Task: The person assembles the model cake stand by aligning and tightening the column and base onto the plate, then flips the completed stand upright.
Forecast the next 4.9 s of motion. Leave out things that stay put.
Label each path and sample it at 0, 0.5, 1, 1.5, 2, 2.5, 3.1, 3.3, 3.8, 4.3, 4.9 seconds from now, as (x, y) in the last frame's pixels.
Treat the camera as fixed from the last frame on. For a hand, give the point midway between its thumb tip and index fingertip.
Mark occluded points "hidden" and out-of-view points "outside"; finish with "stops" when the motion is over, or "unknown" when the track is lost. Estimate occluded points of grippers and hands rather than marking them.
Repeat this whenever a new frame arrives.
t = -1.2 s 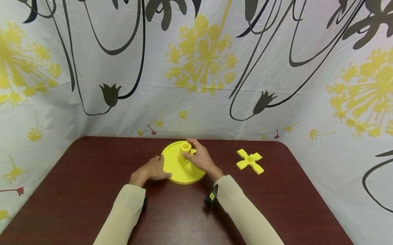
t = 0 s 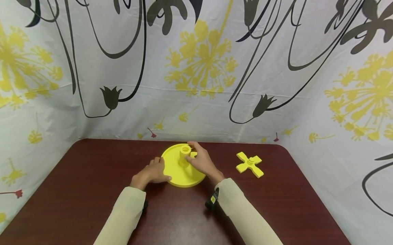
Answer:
yellow cross-shaped base: (249, 164) (249, 164) (249, 164) (249, 164) (249, 164) (249, 164) (249, 164) (249, 164) (249, 164) (249, 163) (247, 155)
right hand: (189, 149) (190, 150) (189, 150) (188, 151) (189, 150) (214, 149) (244, 152) (252, 155) (259, 167) (259, 173) (256, 154)

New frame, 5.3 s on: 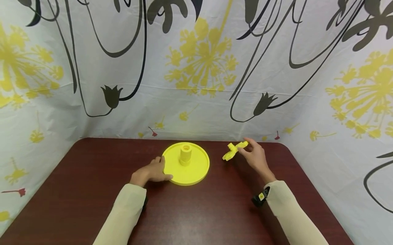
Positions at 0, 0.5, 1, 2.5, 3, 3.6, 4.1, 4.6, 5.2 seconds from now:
yellow cross-shaped base: (235, 150) (214, 145) (193, 142) (185, 141) (186, 142) stops
right hand: (245, 143) (221, 137) (194, 136) (183, 148) (183, 152) (193, 148) (197, 139) (199, 140) (199, 144)

